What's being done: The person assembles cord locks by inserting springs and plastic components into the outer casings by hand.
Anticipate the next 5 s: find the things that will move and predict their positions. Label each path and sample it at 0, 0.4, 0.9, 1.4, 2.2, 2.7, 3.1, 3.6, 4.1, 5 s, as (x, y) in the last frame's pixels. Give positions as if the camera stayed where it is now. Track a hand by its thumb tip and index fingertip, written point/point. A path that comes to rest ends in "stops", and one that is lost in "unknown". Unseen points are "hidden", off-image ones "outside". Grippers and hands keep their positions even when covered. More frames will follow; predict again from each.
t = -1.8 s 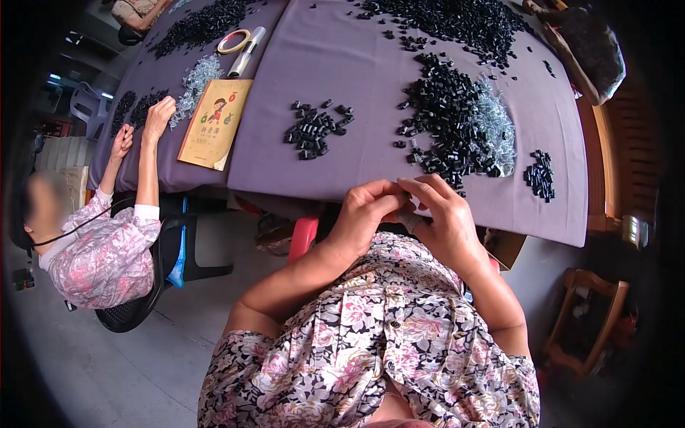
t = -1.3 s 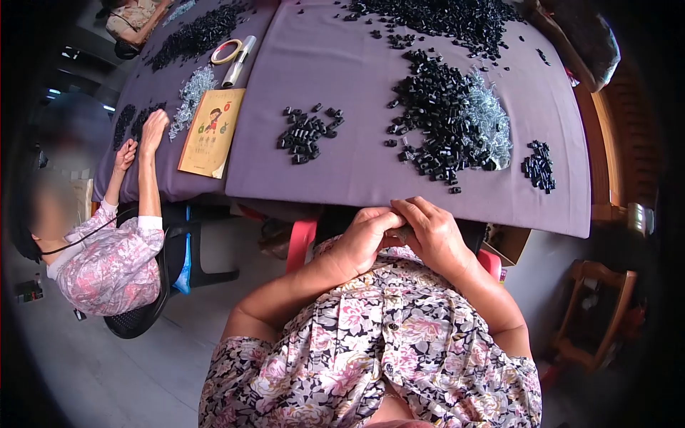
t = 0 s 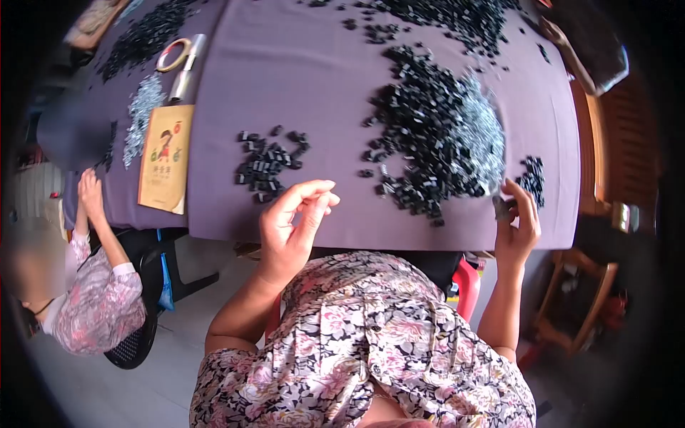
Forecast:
black cord lock casing: (366, 173) (366, 173) (364, 182) (354, 188) (364, 180) (361, 206) (372, 215) (375, 222) (366, 210) (372, 212)
small metal spring: hidden hidden hidden hidden (380, 173) (381, 208) (381, 216) hidden hidden hidden
black plastic plunger: hidden hidden hidden hidden hidden hidden hidden hidden (411, 174) (386, 219)
left hand: (322, 198)/(330, 184) (360, 185)/(366, 169) (362, 184)/(361, 177) (353, 197)/(354, 187) (360, 187)/(368, 176) (364, 214)/(373, 196) (370, 223)/(373, 211) (372, 227)/(376, 217) (366, 219)/(367, 210) (367, 220)/(371, 210)
right hand: (507, 207)/(508, 181) (509, 215)/(517, 182) (486, 215)/(497, 197) (391, 219)/(387, 196) (382, 198)/(384, 188) (395, 227)/(392, 207) (397, 233)/(392, 213) (395, 237)/(389, 224) (412, 187)/(410, 175) (395, 226)/(389, 214)

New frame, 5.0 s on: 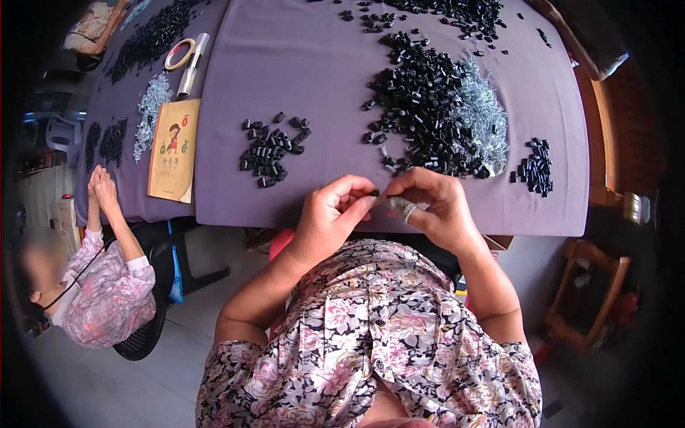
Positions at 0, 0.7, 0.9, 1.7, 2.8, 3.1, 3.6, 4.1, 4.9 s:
black cord lock casing: (375, 194) (385, 206) (385, 206) (386, 203) (386, 201) (386, 200) hidden hidden hidden
left hand: (369, 200)/(373, 191) (380, 211)/(384, 204) (381, 212)/(385, 204) (384, 210)/(386, 200) (381, 210)/(385, 202) (378, 199)/(387, 197) (374, 195)/(386, 197) (378, 198)/(390, 201) (378, 200)/(389, 203)
right hand: (397, 206)/(390, 193) (401, 209)/(394, 201) (401, 209)/(393, 199) (400, 213)/(389, 197) (397, 216)/(387, 193) (386, 218)/(385, 179) (379, 215)/(380, 177) (373, 219)/(379, 179) (389, 216)/(391, 183)

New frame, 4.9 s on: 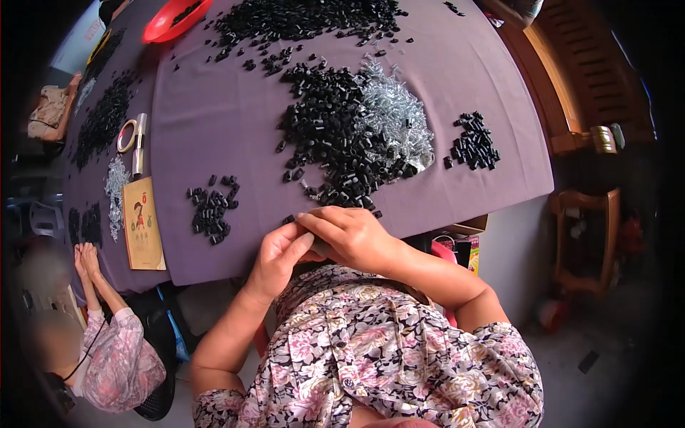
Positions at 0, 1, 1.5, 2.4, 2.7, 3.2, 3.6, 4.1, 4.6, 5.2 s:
black cord lock casing: (288, 219) (290, 218) (287, 227) (279, 223) (280, 222) (276, 222) (303, 197) (316, 192) (313, 197) (309, 203)
small metal spring: hidden hidden hidden hidden (294, 193) (301, 192) (308, 190) (319, 189) (318, 192) hidden
left hand: (303, 231)/(318, 230) (291, 223)/(287, 216) (285, 229)/(280, 223) (277, 227)/(275, 217) (278, 227)/(276, 216) (272, 225)/(275, 213) (300, 204)/(300, 192) (315, 199)/(313, 186) (311, 203)/(311, 195) (302, 218)/(307, 189)
right hand: (317, 243)/(306, 213) (456, 156)/(459, 131) (320, 191)/(314, 169) (318, 217)/(299, 196) (317, 225)/(300, 207) (298, 201)/(298, 192) (328, 198)/(315, 187) (332, 197)/(324, 183) (327, 199)/(318, 187) (328, 203)/(320, 197)

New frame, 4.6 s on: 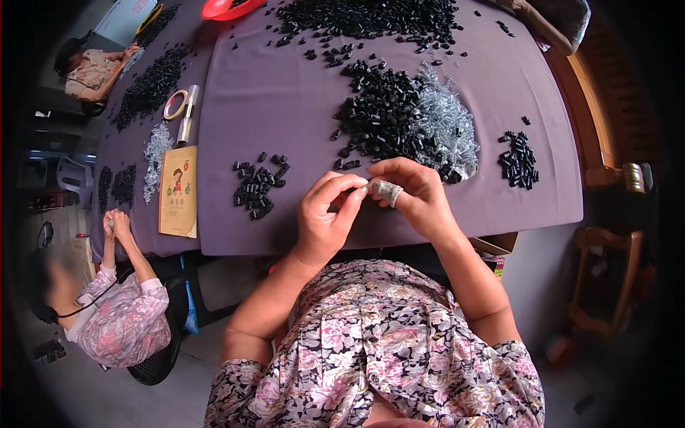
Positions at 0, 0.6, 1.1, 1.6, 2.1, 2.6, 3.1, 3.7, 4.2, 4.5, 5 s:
black cord lock casing: (363, 186) (358, 192) (345, 200) (343, 203) (345, 209) (348, 215) (349, 228) (329, 201) (328, 199) (348, 201) (356, 205)
black plastic plunger: hidden hidden hidden hidden hidden hidden hidden hidden (350, 162) (348, 197) (356, 201)
left hand: (361, 191)/(363, 183) (350, 203)/(360, 178) (346, 210)/(347, 192) (344, 207)/(346, 190) (343, 215)/(348, 193) (343, 222)/(345, 212) (343, 230)/(348, 223) (324, 206)/(328, 197) (326, 205)/(330, 196) (344, 206)/(348, 196) (351, 209)/(357, 203)
right hand: (377, 190)/(370, 177) (376, 194)/(370, 187) (370, 212)/(359, 199) (366, 213)/(356, 199) (369, 217)/(359, 200) (372, 224)/(361, 211) (370, 218)/(364, 207) (362, 159)/(358, 156) (361, 170)/(353, 157) (372, 208)/(347, 194) (375, 208)/(356, 196)

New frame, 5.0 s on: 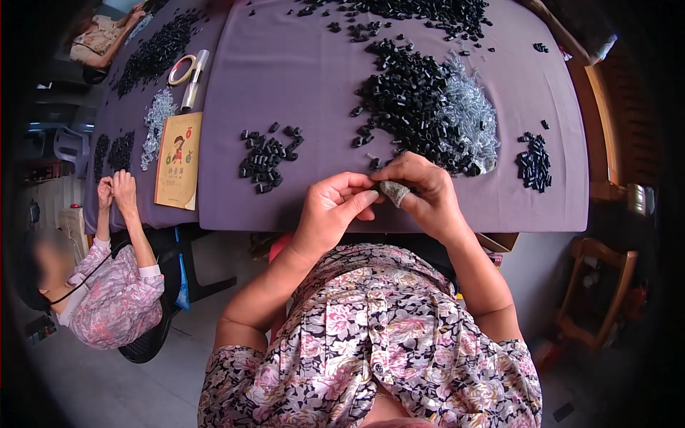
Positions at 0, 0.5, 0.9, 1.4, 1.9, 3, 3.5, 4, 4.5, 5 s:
left hand: (370, 192)/(376, 185) (376, 191)/(381, 184) (374, 190)/(378, 184) (368, 187)/(373, 185) (371, 192)/(381, 192) (370, 197)/(383, 201) stops
right hand: (395, 193)/(377, 178) (394, 199)/(384, 180) (401, 202)/(381, 180) (392, 207)/(380, 173) (378, 209)/(375, 170) (372, 217)/(375, 187) (369, 218)/(374, 190) (370, 216)/(373, 186) (372, 215)/(371, 184) (372, 209)/(376, 192)

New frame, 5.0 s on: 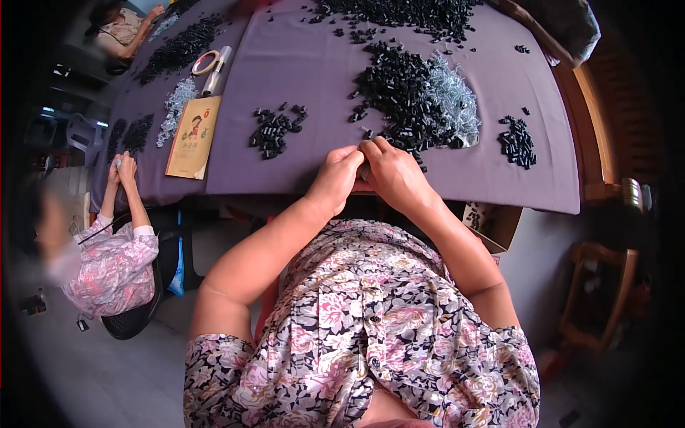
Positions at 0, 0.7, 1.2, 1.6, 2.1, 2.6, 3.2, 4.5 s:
left hand: (362, 153)/(377, 159) (363, 163)/(375, 166) (364, 162)/(377, 164) (362, 163)/(376, 160) (350, 162)/(368, 160) (341, 173)/(362, 173) (360, 188)/(381, 188) outside
right hand: (364, 170)/(367, 155) (360, 174)/(366, 161) (364, 173)/(368, 158) (366, 171)/(365, 152) (361, 177)/(354, 151) (356, 194)/(344, 158) (390, 154)/(392, 129) (474, 120)/(474, 96)

